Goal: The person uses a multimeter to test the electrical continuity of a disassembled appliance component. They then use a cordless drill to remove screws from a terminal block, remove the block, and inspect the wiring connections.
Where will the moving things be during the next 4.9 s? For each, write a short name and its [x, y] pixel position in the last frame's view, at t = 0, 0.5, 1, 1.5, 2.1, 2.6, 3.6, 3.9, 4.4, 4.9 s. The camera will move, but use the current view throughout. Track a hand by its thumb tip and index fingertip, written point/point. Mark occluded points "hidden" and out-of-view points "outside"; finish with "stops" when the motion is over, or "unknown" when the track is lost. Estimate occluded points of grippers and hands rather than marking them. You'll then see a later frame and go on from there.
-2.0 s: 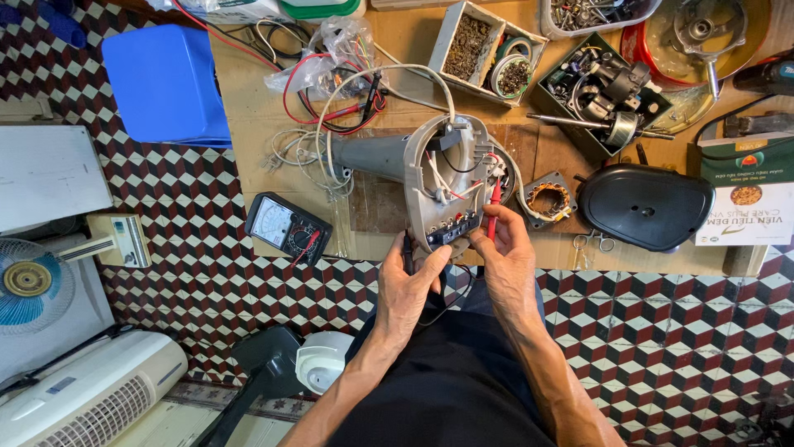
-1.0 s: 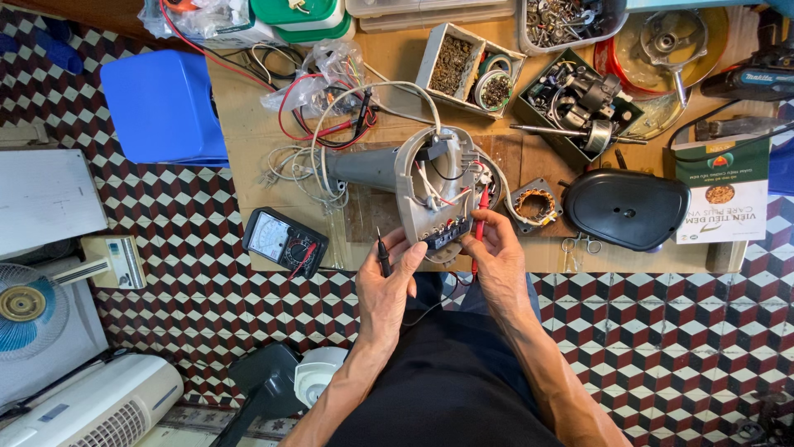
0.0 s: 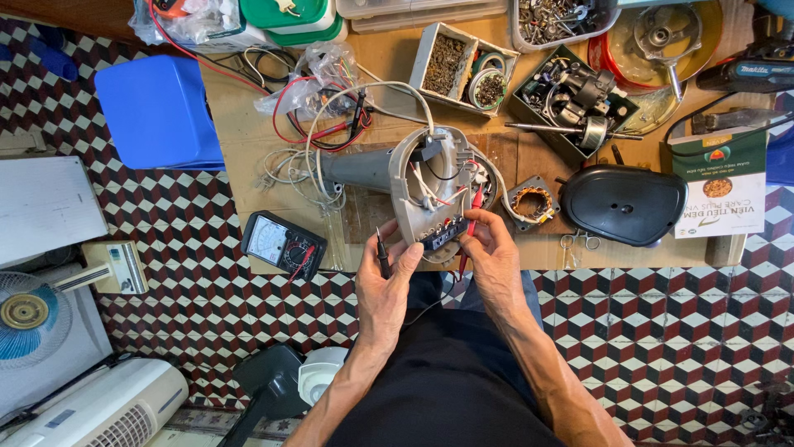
black multimeter probe: [382, 257] [389, 255] [395, 254] [396, 253] [395, 249] [381, 253] [394, 240] stops
left hand: [416, 248]/[399, 223] [412, 247]/[406, 228] [414, 250]/[406, 225] [415, 250]/[409, 224] [414, 248]/[408, 225] [416, 249]/[396, 217] [417, 235]/[415, 222] [421, 233]/[411, 215] [421, 236]/[414, 221] [417, 237]/[408, 213]

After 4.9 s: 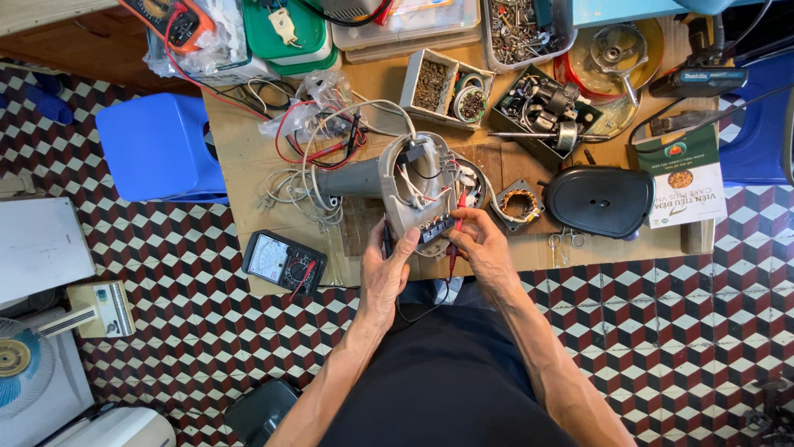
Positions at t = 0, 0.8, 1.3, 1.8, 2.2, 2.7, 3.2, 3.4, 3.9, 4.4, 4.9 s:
grey fan stand housing with switch block and cord: [403, 187] [399, 191] [398, 195] [373, 219] [373, 219] [352, 205] [274, 191] [294, 192] [363, 180] [397, 146] [388, 176]
red multimeter probe: [458, 223] [454, 221] [464, 223] [495, 217] [513, 207] stops
black multimeter probe: [387, 241] [384, 238] [386, 239] [367, 266] hidden hidden hidden hidden hidden [353, 249] [353, 249]
left hand: [411, 235]/[400, 219] [407, 235]/[408, 228] [405, 240]/[402, 226] [338, 256]/[349, 240] [341, 212]/[355, 204] [305, 172]/[318, 163] [242, 134]/[260, 128] [298, 130]/[220, 104] [377, 109]/[325, 71] [491, 117]/[500, 99] [375, 159]/[393, 126]
right hand: [451, 232]/[451, 215] [448, 233]/[449, 215] [453, 233]/[453, 217] [495, 232]/[495, 220] [476, 239]/[488, 201] [449, 294]/[461, 239] [469, 215]/[489, 174] [518, 181]/[522, 135] [498, 167]/[510, 135] [490, 166]/[500, 140] [503, 161]/[499, 156]

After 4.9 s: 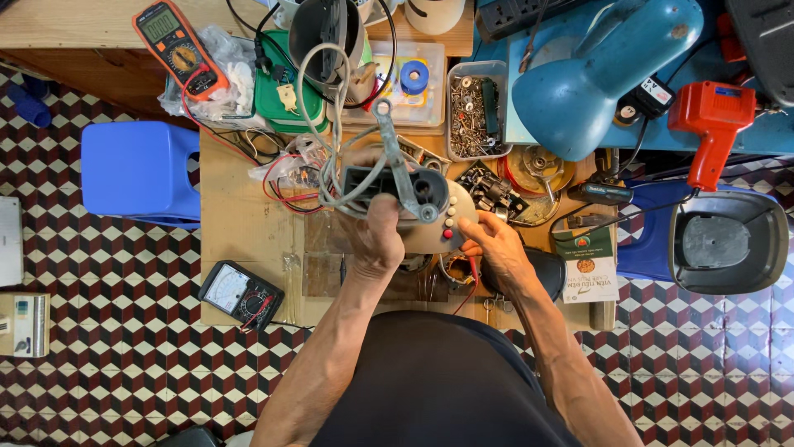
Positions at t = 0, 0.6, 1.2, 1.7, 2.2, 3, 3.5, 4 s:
grey fan stand housing with switch block and cord: [407, 209] [413, 235] [426, 236] [415, 232] [417, 234] [415, 234] stops
left hand: [395, 198]/[402, 181] [381, 227]/[399, 214] [406, 221]/[410, 220] [388, 213]/[406, 216] [396, 222]/[407, 218] [393, 216]/[406, 214] [387, 211]/[403, 213] [383, 210]/[401, 213]
right hand: [464, 221]/[460, 219] [453, 239]/[462, 242] [449, 243]/[463, 250] [460, 244]/[460, 247] [451, 245]/[465, 247] [460, 242]/[461, 246] [444, 260]/[465, 240] [443, 262]/[466, 241]

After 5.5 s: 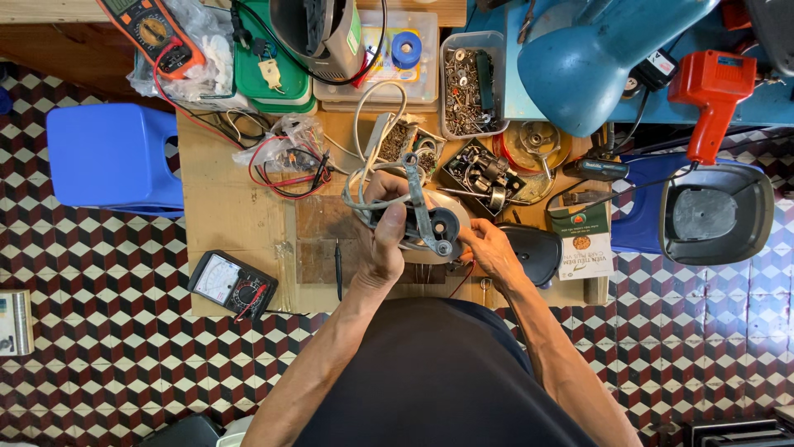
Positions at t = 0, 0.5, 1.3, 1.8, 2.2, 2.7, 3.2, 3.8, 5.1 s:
grey fan stand housing with switch block and cord: [422, 221] [424, 225] [349, 215] [362, 186] [397, 174] [395, 173] [387, 172] [391, 173] [391, 195]
left hand: [400, 207]/[411, 202] [404, 213]/[413, 208] [162, 231]/[223, 185] [284, 237]/[310, 206] [403, 226]/[401, 206] [423, 229]/[404, 206] [406, 228]/[390, 204] [418, 225]/[390, 201] [415, 248]/[395, 228]
right hand: [456, 228]/[459, 227] [449, 225]/[463, 229] [435, 232]/[436, 211] [401, 251]/[405, 233] [431, 245]/[424, 218] [441, 212]/[444, 184] [433, 211]/[435, 188] [436, 214]/[440, 197] [445, 226]/[443, 217]

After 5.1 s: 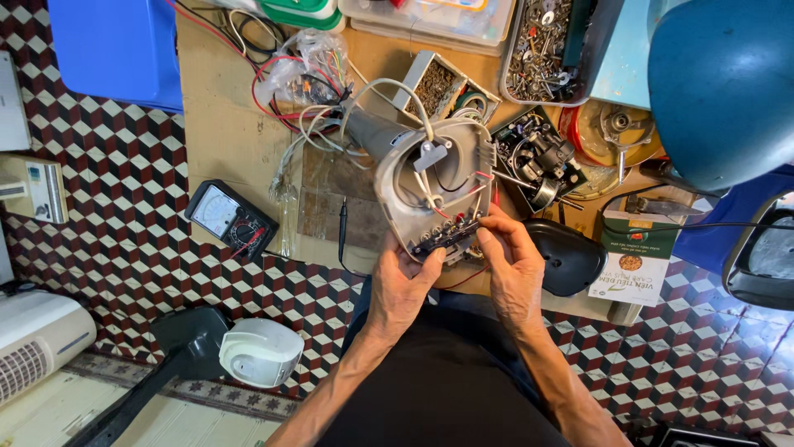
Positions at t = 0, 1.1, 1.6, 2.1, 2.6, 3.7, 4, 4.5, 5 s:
grey fan stand housing with switch block and cord: [424, 181] [411, 202] [415, 189] [432, 170] [438, 163] [452, 164] [457, 175] [452, 191] [462, 158]
left hand: [439, 256]/[422, 222] [411, 274]/[405, 237] [414, 260]/[409, 229] [427, 240]/[421, 211] [432, 236]/[421, 205] [423, 228]/[433, 204] [431, 243]/[434, 225] [442, 265]/[437, 238] [441, 227]/[443, 204]
right hand: [483, 233]/[484, 219] [459, 236]/[455, 223] [486, 219]/[476, 211] [505, 196]/[490, 188] [490, 206]/[479, 201] [498, 212]/[497, 201] [497, 226]/[501, 215] [502, 229]/[504, 219] [486, 235]/[485, 205]

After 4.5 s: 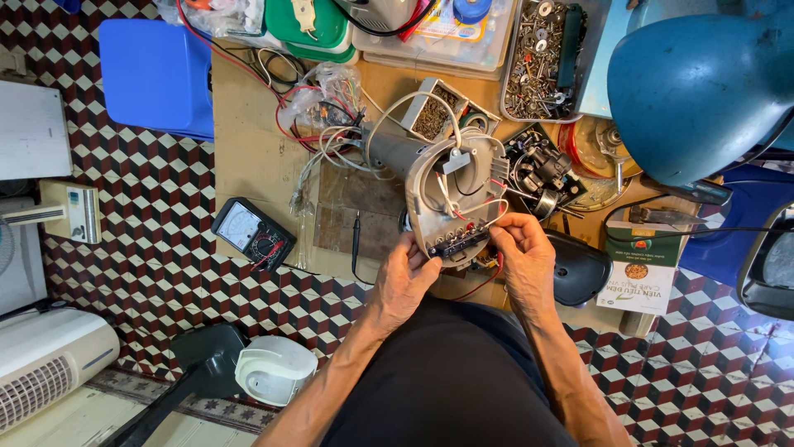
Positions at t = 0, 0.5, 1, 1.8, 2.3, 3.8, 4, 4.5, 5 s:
grey fan stand housing with switch block and cord: [447, 192] [451, 157] [440, 137] [427, 121] [429, 123] [428, 137] [431, 141] [432, 146] [428, 150]
left hand: [438, 261]/[433, 237] [434, 222]/[437, 203] [395, 187]/[413, 175] [376, 166]/[388, 158] [376, 164]/[389, 156] [375, 181]/[382, 170] [377, 192]/[386, 174] stops
right hand: [495, 228]/[497, 219] [474, 227]/[472, 199] [451, 194]/[442, 174] [471, 169]/[458, 158] [473, 169]/[461, 157] [468, 185]/[455, 174] [468, 191]/[454, 179] [468, 196]/[454, 182] [467, 198]/[452, 185]

